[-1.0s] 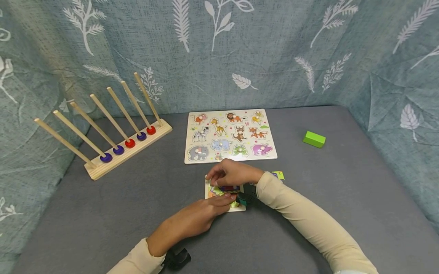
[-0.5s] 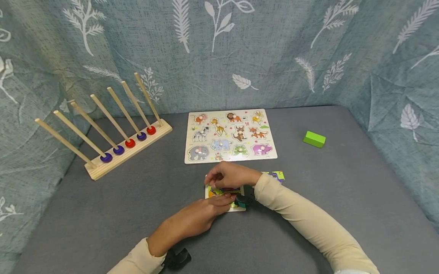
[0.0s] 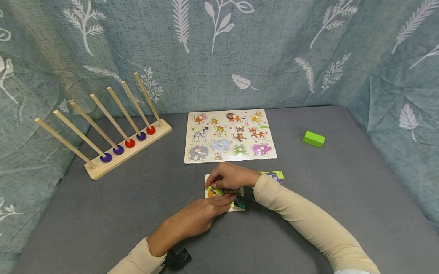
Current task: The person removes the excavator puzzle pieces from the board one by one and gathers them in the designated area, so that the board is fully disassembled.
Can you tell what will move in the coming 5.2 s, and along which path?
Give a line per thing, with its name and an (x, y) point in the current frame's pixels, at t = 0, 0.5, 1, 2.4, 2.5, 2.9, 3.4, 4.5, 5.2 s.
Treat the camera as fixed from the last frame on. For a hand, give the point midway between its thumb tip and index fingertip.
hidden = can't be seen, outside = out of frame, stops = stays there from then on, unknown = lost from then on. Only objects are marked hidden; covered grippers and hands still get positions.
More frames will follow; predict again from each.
orange and green jigsaw piece: (213, 192) (213, 193) (213, 193) (230, 180) (232, 180) (238, 183) (249, 187) (253, 193) (253, 193)
left hand: (219, 206) (217, 206) (218, 206) (218, 206) (216, 203) (212, 199) (210, 201) stops
right hand: (202, 186) (201, 186) (200, 186) (218, 171) (220, 171) (227, 174) (236, 180) (240, 186) (240, 182)

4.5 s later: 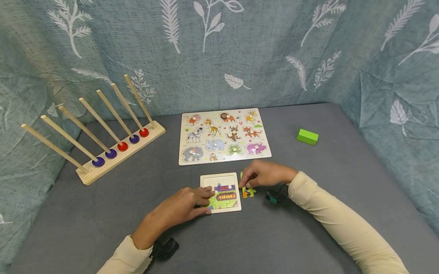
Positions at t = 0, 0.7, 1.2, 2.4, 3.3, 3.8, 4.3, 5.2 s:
right hand: (235, 186) (235, 182) (223, 180) (213, 183) stops

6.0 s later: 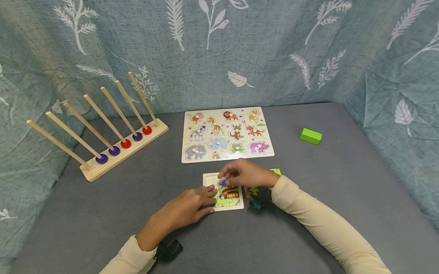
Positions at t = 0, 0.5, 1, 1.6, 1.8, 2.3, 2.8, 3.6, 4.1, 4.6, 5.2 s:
purple and orange jigsaw piece: (225, 187) (233, 185) (246, 184) (259, 184) (261, 186) (265, 188) stops
right hand: (214, 179) (223, 176) (232, 174) (245, 175) (248, 176) (251, 179) (252, 180) (254, 177) (254, 177) (251, 175) (236, 176)

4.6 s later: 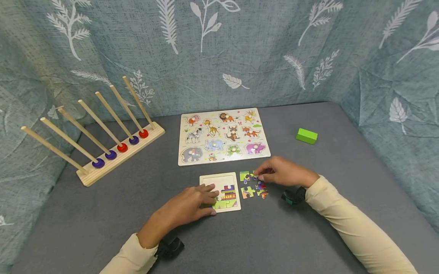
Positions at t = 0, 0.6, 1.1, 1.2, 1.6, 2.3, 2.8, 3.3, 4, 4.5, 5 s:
right hand: (247, 176) (232, 177) (225, 179) (223, 180) (221, 180) (218, 179) (216, 180) (215, 180) (216, 182) (216, 184) (215, 187)

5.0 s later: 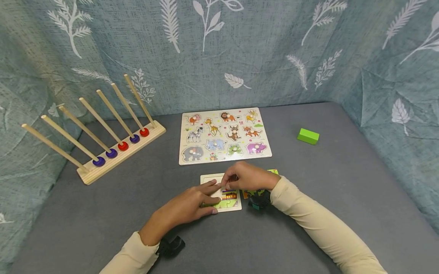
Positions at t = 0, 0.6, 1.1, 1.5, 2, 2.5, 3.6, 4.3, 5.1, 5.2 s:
purple and red striped jigsaw piece: (230, 191) (230, 190) (232, 189) (238, 187) (251, 184) (260, 184) (275, 188) stops
right hand: (216, 187) (217, 187) (219, 184) (225, 182) (236, 178) (246, 179) (262, 182) (263, 183) (259, 179) (256, 179)

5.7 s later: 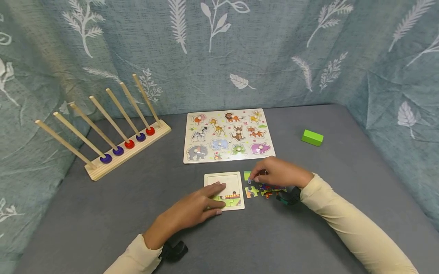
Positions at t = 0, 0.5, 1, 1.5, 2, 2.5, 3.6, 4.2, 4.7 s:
right hand: (243, 179) (229, 183) (216, 186) (209, 188) (207, 189) stops

